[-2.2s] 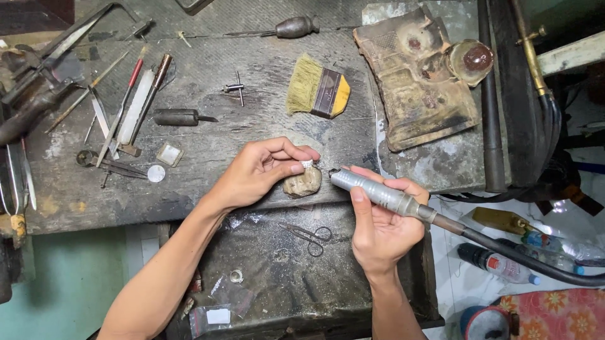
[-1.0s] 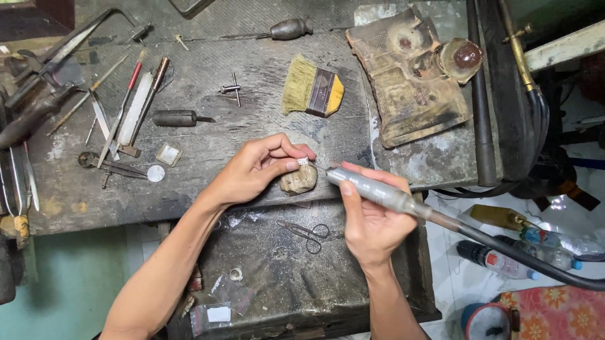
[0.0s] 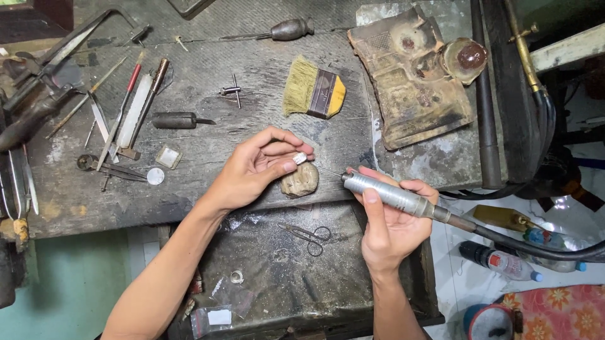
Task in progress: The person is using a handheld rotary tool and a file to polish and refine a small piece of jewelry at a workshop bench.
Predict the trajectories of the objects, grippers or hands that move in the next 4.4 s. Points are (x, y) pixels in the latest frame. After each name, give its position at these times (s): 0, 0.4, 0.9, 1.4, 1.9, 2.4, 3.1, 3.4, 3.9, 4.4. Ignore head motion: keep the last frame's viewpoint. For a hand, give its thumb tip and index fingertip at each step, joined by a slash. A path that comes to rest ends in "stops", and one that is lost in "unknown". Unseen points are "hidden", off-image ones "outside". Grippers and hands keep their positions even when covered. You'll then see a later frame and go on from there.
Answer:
silver rotary tool handpiece: (391, 195) (391, 195) (391, 196) (391, 196) (390, 195) (389, 195) (380, 191) (376, 190) stops
left hand: (294, 166)/(301, 143) (285, 148)/(291, 131) (286, 151)/(292, 133) (287, 150)/(293, 133) (294, 164)/(289, 134) (299, 175)/(293, 138) (300, 172)/(305, 157) stops
right hand: (366, 189)/(400, 184) (366, 189)/(400, 183) (365, 189)/(399, 185) (367, 188)/(401, 184) (366, 189)/(399, 183) (367, 189)/(400, 181) (358, 189)/(390, 180) (357, 188)/(385, 182) stops

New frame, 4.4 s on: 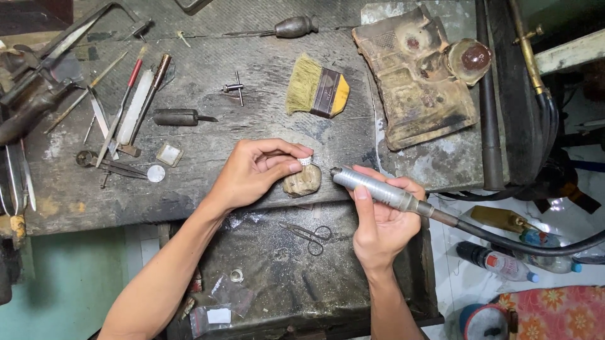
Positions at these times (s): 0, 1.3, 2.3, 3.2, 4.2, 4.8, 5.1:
silver rotary tool handpiece: (379, 191) (381, 190) (377, 183) (412, 202) (398, 203) (393, 207) (364, 211)
small silver ring: (305, 161) (306, 161) (306, 162) (301, 162) (262, 173) stops
white wax candle stick: (136, 106) (136, 106) (136, 106) (136, 106) (136, 106) (134, 97) (264, 172)
left hand: (302, 167)/(307, 155) (301, 167)/(308, 155) (303, 169)/(309, 157) (298, 172)/(302, 154) (261, 255)/(286, 238) (124, 125)/(115, 115) (257, 215)/(258, 195)
right hand: (358, 188)/(387, 181) (361, 186)/(389, 181) (344, 175)/(365, 166) (391, 197)/(415, 188) (380, 203)/(403, 192) (376, 208)/(397, 195) (346, 214)/(367, 198)

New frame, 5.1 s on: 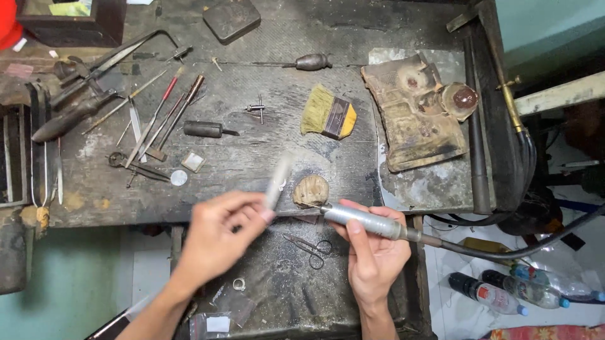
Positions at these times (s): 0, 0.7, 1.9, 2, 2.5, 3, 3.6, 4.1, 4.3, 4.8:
silver rotary tool handpiece: (367, 222) (378, 222) (394, 202) (396, 202) (385, 201) (385, 200) (389, 201) (396, 202) stops
small silver ring: (277, 182) (277, 182) (316, 174) (315, 174) (317, 174) (317, 175) (317, 175) (313, 170) stops
white wax candle stick: (278, 182) (183, 115) (169, 104) stops
left hand: (271, 219)/(272, 202) (182, 141)/(181, 137) (311, 179)/(321, 170) (310, 180)/(322, 170) (311, 179)/(320, 171) (312, 179)/(321, 171) (311, 179)/(321, 171) (308, 178)/(314, 154) (310, 178)/(310, 152) (307, 175)/(316, 160)
right hand: (350, 224)/(369, 210) (362, 224)/(381, 211) (381, 200)/(405, 194) (383, 201)/(406, 196) (373, 199)/(397, 195) (373, 197)/(397, 194) (376, 197)/(400, 194) (388, 200)/(414, 195) stops

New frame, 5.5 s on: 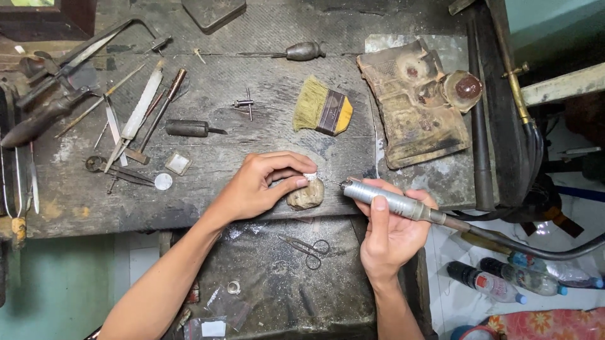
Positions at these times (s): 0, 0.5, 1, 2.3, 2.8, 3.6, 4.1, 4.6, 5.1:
silver rotary tool handpiece: (389, 201) (391, 202) (385, 202) (377, 206) (379, 206) (377, 206) stops
right hand: (377, 199)/(406, 194) (384, 194)/(415, 190) (380, 192)/(409, 191) (348, 193)/(395, 196) (357, 195)/(366, 185) (353, 193)/(364, 183) (344, 191)/(357, 183) (340, 191)/(352, 181) (338, 191)/(350, 181)

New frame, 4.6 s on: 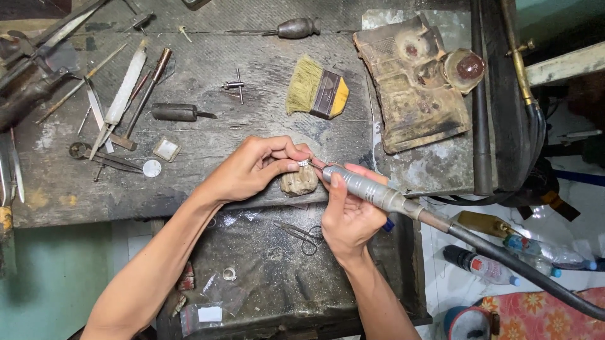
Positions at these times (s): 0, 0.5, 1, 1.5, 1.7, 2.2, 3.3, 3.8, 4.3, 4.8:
silver rotary tool handpiece: (370, 190) (369, 190) (390, 191) (397, 184) (387, 188) (377, 190) (373, 184) (385, 187) (373, 184) (371, 180)
right hand: (334, 175)/(347, 165) (332, 175)/(345, 165) (359, 178)/(380, 165) (389, 182)/(419, 171) (372, 185)/(396, 179) (361, 184)/(385, 181) (346, 178)/(369, 170) (363, 179)/(385, 173) (354, 176)/(374, 168) (346, 174)/(368, 166)

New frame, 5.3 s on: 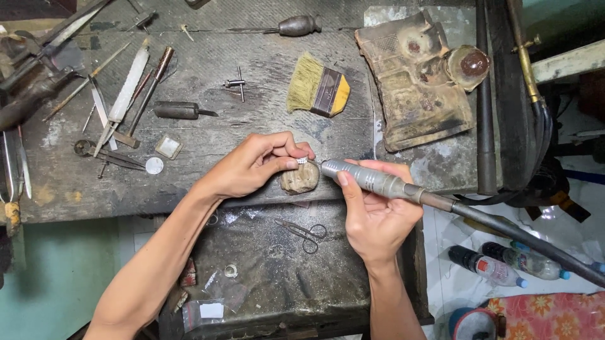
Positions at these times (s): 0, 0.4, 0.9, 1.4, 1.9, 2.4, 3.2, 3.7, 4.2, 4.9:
silver rotary tool handpiece: (370, 180) (370, 182) (372, 180) (376, 188) (372, 186) (365, 188) (362, 189) (387, 191) (387, 189) (371, 184)
right hand: (342, 172)/(363, 164) (339, 174)/(360, 164) (343, 174)/(364, 164) (350, 178)/(371, 170) (344, 178)/(367, 170) (333, 178)/(356, 170) (329, 179)/(350, 169) (363, 182)/(383, 172) (371, 182)/(387, 175) (351, 174)/(371, 169)

